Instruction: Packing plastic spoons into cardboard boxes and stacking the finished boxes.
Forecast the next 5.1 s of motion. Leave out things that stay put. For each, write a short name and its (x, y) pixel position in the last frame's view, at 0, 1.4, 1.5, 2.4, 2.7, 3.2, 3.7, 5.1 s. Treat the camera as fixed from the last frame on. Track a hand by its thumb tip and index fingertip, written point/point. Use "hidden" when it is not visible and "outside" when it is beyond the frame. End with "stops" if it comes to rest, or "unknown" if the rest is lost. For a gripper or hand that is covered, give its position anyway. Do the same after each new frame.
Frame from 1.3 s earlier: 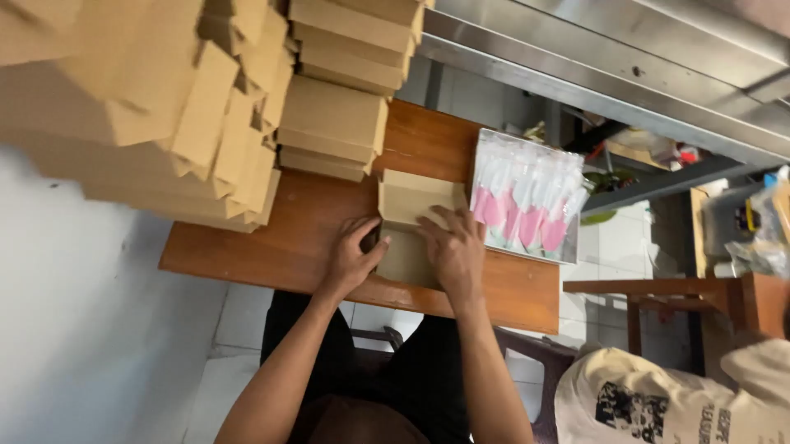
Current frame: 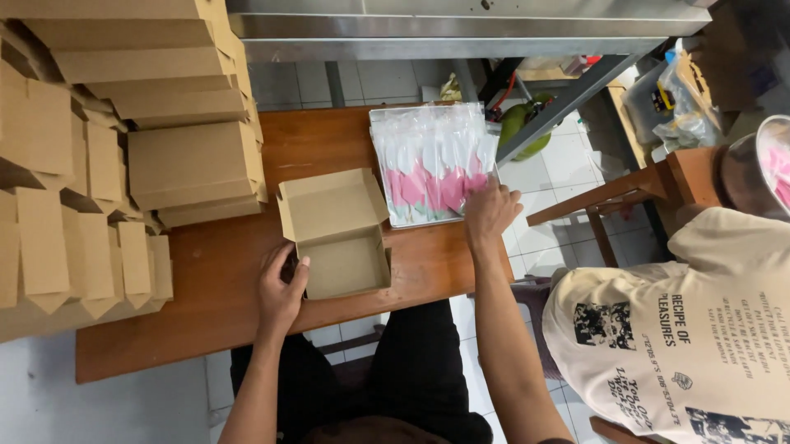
brown cardboard box: (337, 241) (327, 238) (328, 237) (331, 241) (335, 238) (342, 243) (345, 258) (335, 264)
wrapped plastic spoon with pink napkin: (483, 166) (323, 255) (325, 258) (340, 270) (340, 270) (340, 270) (340, 270) hidden
left hand: (306, 258)/(297, 241) (299, 260)/(288, 243) (299, 261)/(287, 244) (305, 261)/(291, 242) (312, 259)/(294, 239) (311, 254)/(295, 237) (295, 252)/(298, 239) (296, 293)/(279, 261)
right hand: (473, 192)/(487, 184) (349, 269)/(335, 259) (354, 269)/(340, 265) (387, 247)/(397, 239) (382, 239)/(374, 225) (387, 246)/(385, 235) (381, 248)/(396, 225) (381, 261)/(388, 232)

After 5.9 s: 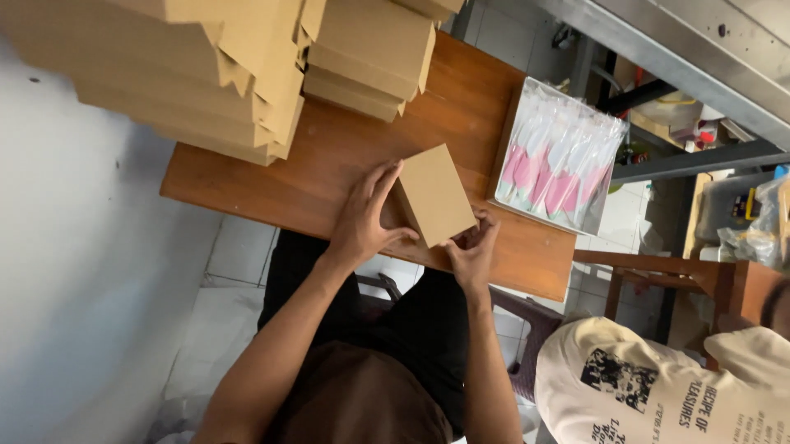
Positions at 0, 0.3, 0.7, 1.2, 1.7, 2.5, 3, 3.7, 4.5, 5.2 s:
brown cardboard box: (436, 195) (437, 196) (436, 195) (438, 194) (432, 187) (396, 26) (388, 22) (394, 16) stops
left hand: (421, 241)/(400, 162) (428, 260)/(418, 176) (434, 256)/(431, 176) (447, 258)/(438, 181) (449, 250)/(430, 182) (463, 101)/(420, 38) (459, 93)/(416, 33) (480, 85)/(440, 45) (386, 199)/(387, 190) (376, 195)/(378, 191)
right hand: (439, 238)/(477, 215) (438, 241)/(475, 204) (436, 242)/(476, 202) (444, 240)/(482, 199) (484, 244)/(500, 205) (484, 233)/(481, 214) (482, 233)/(477, 216) (491, 236)/(484, 222) (481, 230)/(472, 220) unknown

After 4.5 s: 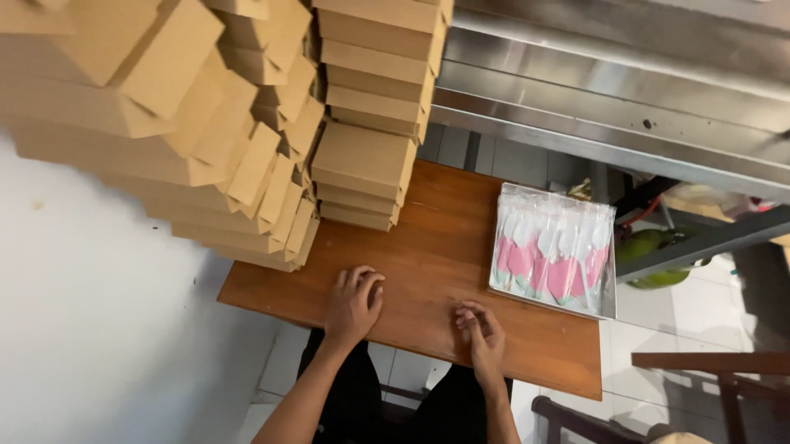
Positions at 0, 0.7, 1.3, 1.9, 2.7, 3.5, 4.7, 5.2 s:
brown cardboard box: hidden outside outside outside (447, 284) (431, 286) (426, 278) (429, 274)
left hand: (379, 289)/(381, 281) (371, 286)/(373, 283) (368, 287)/(371, 284) (364, 286)/(369, 282) (396, 317)/(380, 266) (396, 317)/(389, 245) (399, 324)/(388, 245) (399, 324)/(390, 247)
right hand: (469, 312)/(462, 304) outside outside outside (481, 331)/(482, 309) (479, 268)/(483, 256) (424, 269)/(427, 264) (429, 269)/(439, 257)

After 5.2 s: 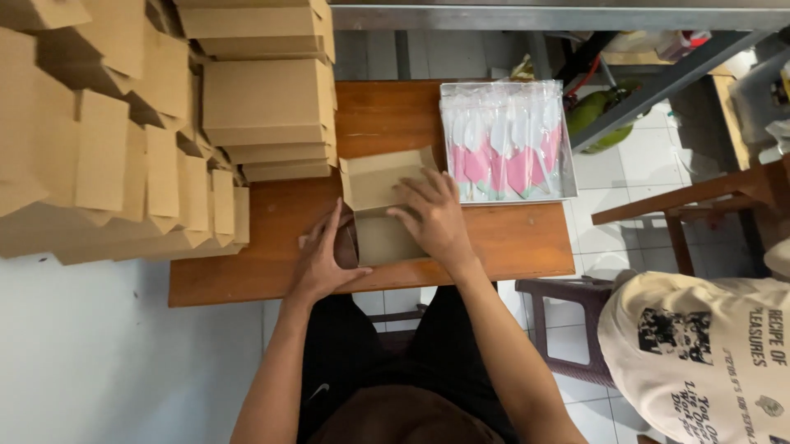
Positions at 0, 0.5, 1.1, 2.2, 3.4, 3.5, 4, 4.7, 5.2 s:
brown cardboard box: (388, 212) (393, 211) (392, 209) (387, 207) (389, 209) (389, 207) (392, 211) (400, 236) (403, 240)
wrapped plastic spoon with pink napkin: (520, 150) (523, 152) (522, 147) (369, 226) (380, 240) stops
left hand: (371, 273)/(337, 197) (372, 275)/(338, 200) (370, 274)/(336, 198) (368, 273)/(333, 198) (367, 275)/(349, 212) stops
right hand: (386, 207)/(393, 191) (517, 177)/(530, 166) (524, 176)/(530, 165) (404, 244)/(395, 241) (430, 232)/(439, 210) (429, 228)/(437, 207) (438, 199)/(446, 175) (447, 212)/(443, 205) (436, 236)/(438, 219)

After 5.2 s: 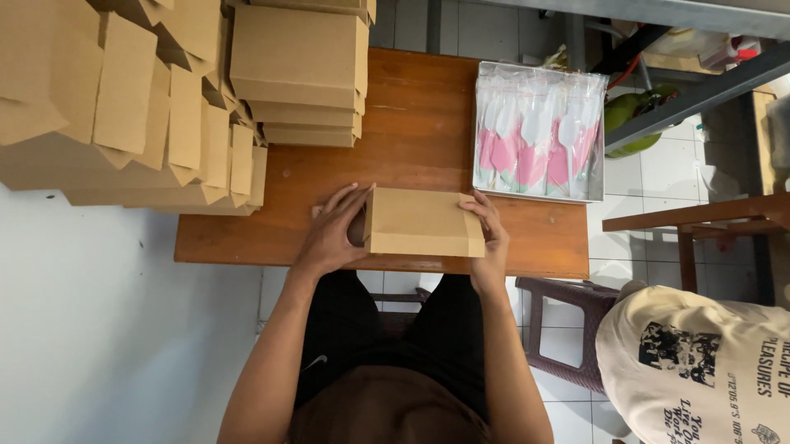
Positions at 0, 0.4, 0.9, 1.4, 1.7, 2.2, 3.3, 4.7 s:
brown cardboard box: (423, 223) (421, 220) (412, 227) (413, 224) (416, 223) (412, 221) (409, 214) (415, 214)
left hand: (377, 252)/(372, 187) (383, 254)/(371, 191) (367, 257)/(375, 207) (372, 252)/(379, 201) (377, 255)/(374, 200) (380, 244)/(366, 203) (426, 260)/(381, 201) (433, 253)/(388, 197)
right hand: (457, 224)/(463, 207) (460, 213)/(462, 198) (449, 238)/(451, 212) (453, 233)/(456, 207) (451, 234)/(459, 206) (451, 234)/(458, 208) (439, 249)/(444, 226) (422, 259)/(438, 217)

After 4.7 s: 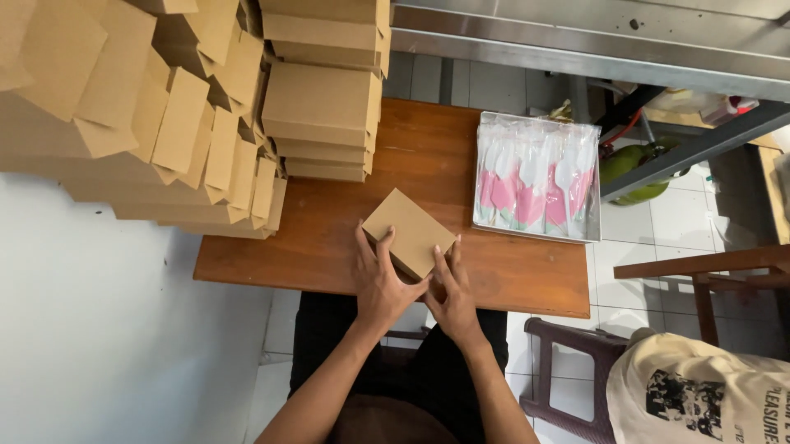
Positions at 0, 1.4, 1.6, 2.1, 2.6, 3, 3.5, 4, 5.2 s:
brown cardboard box: (409, 232) (420, 91) (429, 84) (448, 73) (468, 108) stops
brown cardboard box: hidden hidden hidden outside outside outside outside outside (446, 258)
left hand: (431, 277)/(391, 224) (387, 111)/(318, 84) (387, 107)/(315, 81) (380, 97)/(340, 84) (404, 121)/(340, 88) outside outside outside (479, 325)/(481, 323)
right hand: (422, 286)/(438, 246) (445, 286)/(447, 258) (445, 285)/(447, 259) (447, 284)/(441, 265) (448, 284)/(440, 270) (447, 283)/(441, 270) (447, 282)/(440, 269) (445, 279)/(439, 268) (475, 281)/(450, 265)

